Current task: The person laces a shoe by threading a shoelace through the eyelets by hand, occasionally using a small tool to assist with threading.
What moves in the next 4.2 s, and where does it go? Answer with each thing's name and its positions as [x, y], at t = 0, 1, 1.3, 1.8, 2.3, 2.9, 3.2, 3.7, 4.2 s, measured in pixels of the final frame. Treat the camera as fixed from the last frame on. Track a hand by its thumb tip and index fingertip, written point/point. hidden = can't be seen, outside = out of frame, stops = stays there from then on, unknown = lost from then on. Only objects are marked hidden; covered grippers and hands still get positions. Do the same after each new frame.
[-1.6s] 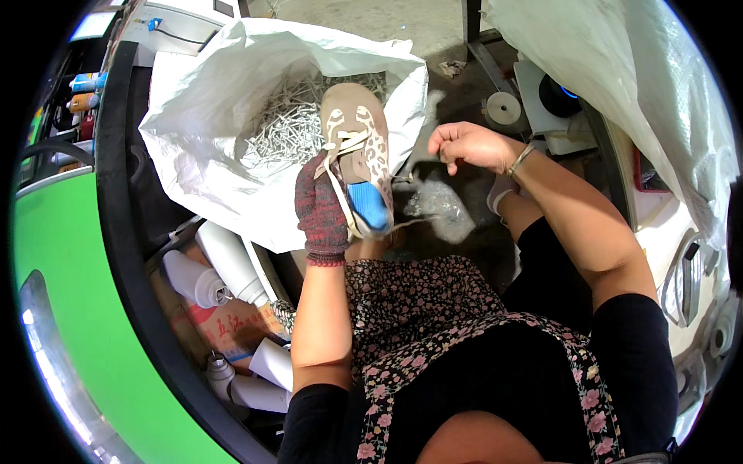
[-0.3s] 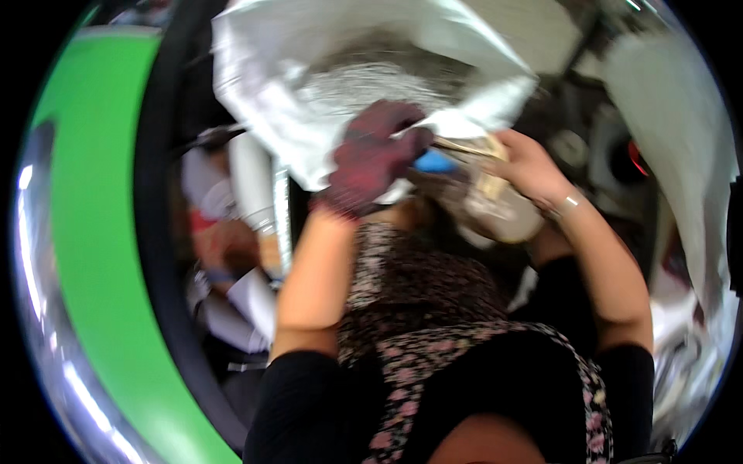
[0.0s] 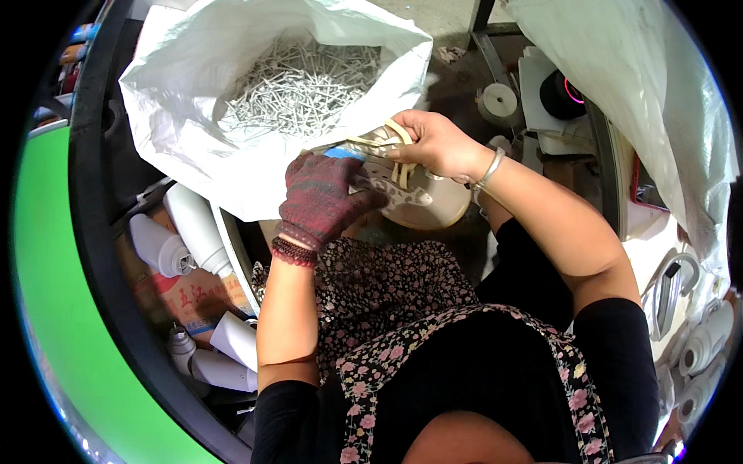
brown leopard-print sneaker: [395, 188] [363, 218] [380, 217] [386, 230] [395, 240] [403, 243] [393, 222] [388, 186] [342, 185]
beige flat shoelace: [399, 151] [400, 168] [386, 191] [391, 202] [396, 221] [401, 228] [391, 203] [409, 162] [432, 207]
left hand: [372, 196]/[357, 167] [347, 220]/[357, 202] [349, 218]/[361, 195] [354, 228]/[370, 195] [352, 225]/[371, 185] [354, 229]/[368, 202] [356, 199]/[357, 160] [368, 186]/[362, 153] [334, 183]/[333, 154]
right hand: [391, 156]/[381, 139] [506, 79]/[494, 79] [399, 176]/[387, 180] [394, 193]/[390, 193] [391, 209]/[387, 210] [390, 222]/[383, 222] [393, 199]/[373, 187] [472, 60]/[443, 86] [665, 119]/[647, 95]

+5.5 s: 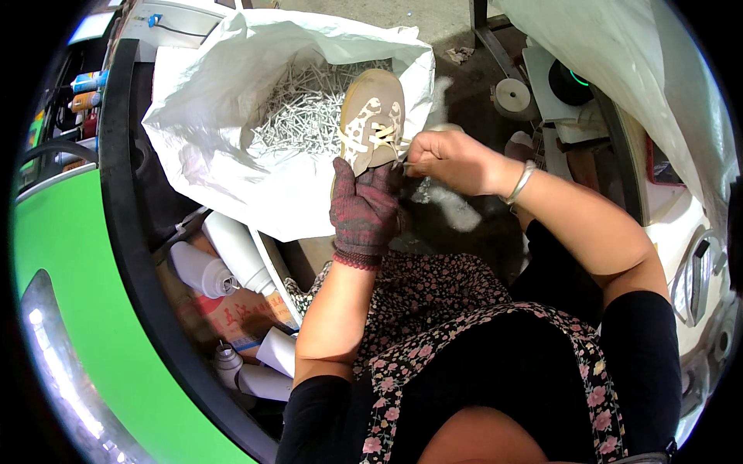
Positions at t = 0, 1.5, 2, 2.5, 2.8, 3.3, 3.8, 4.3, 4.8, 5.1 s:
brown leopard-print sneaker: [371, 130] [339, 160] [400, 184] [410, 190] [393, 214] [386, 211] [413, 225] [413, 235] [414, 238] [420, 243]
beige flat shoelace: [389, 139] [393, 176] [405, 194] [404, 182] [419, 166] [415, 174] [406, 209] [406, 221] [405, 224] [412, 231]
left hand: [337, 161]/[372, 137] [326, 162]/[335, 160] [375, 190]/[388, 173] [383, 203]/[384, 185] [372, 213]/[374, 204] [370, 225]/[367, 199] [376, 228]/[371, 202] [372, 240]/[370, 214] stops

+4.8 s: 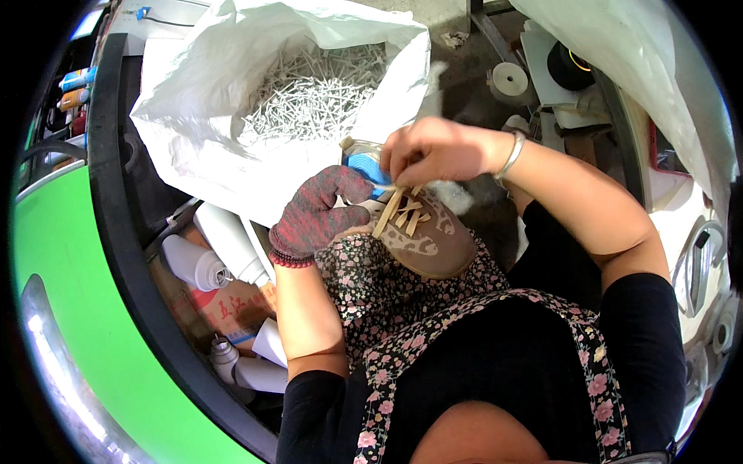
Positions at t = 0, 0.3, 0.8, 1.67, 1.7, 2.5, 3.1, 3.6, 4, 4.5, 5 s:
brown leopard-print sneaker: [411, 220] [418, 225] [417, 228] [406, 205] [407, 204] [341, 124] [414, 156] [450, 158] [445, 123] [456, 133] [461, 129]
beige flat shoelace: [401, 206] [408, 215] [407, 217] [382, 196] [382, 196] [384, 134] [436, 165] [451, 160] [454, 127] [457, 128] [455, 118]
left hand: [365, 222]/[361, 197] [366, 222]/[366, 194] [368, 222]/[367, 196] [368, 183]/[358, 176] [368, 182]/[358, 174] [355, 162]/[361, 153] [414, 195]/[419, 186] [427, 153]/[449, 157] [423, 146]/[458, 133] [431, 176]/[447, 168] [400, 170]/[395, 154]
right hand: [405, 177]/[400, 177] [405, 194]/[397, 194] [394, 199]/[398, 199] [388, 184]/[383, 175] [388, 181]/[384, 171] [420, 114]/[433, 132] [438, 141]/[452, 148] [438, 117]/[441, 111] [463, 158]/[460, 138] [465, 133]/[460, 122] [450, 84]/[446, 83]

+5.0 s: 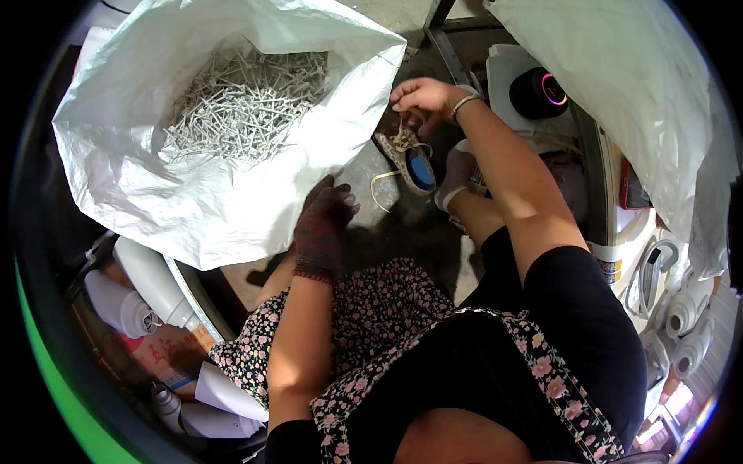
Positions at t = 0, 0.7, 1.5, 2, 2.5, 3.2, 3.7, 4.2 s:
left hand: [344, 202]/[339, 183] [271, 357]/[251, 340] [270, 341]/[253, 324] [276, 338]/[260, 321] [274, 342]/[261, 326] [268, 350]/[252, 336] [277, 351]/[265, 337] [270, 356]/[258, 346]
right hand: [404, 105]/[399, 103] [418, 145]/[419, 145] [507, 242]/[499, 195] [541, 293]/[538, 272] [552, 190]/[545, 179] [429, 157]/[431, 154] [424, 151]/[424, 151] [434, 166]/[436, 165]

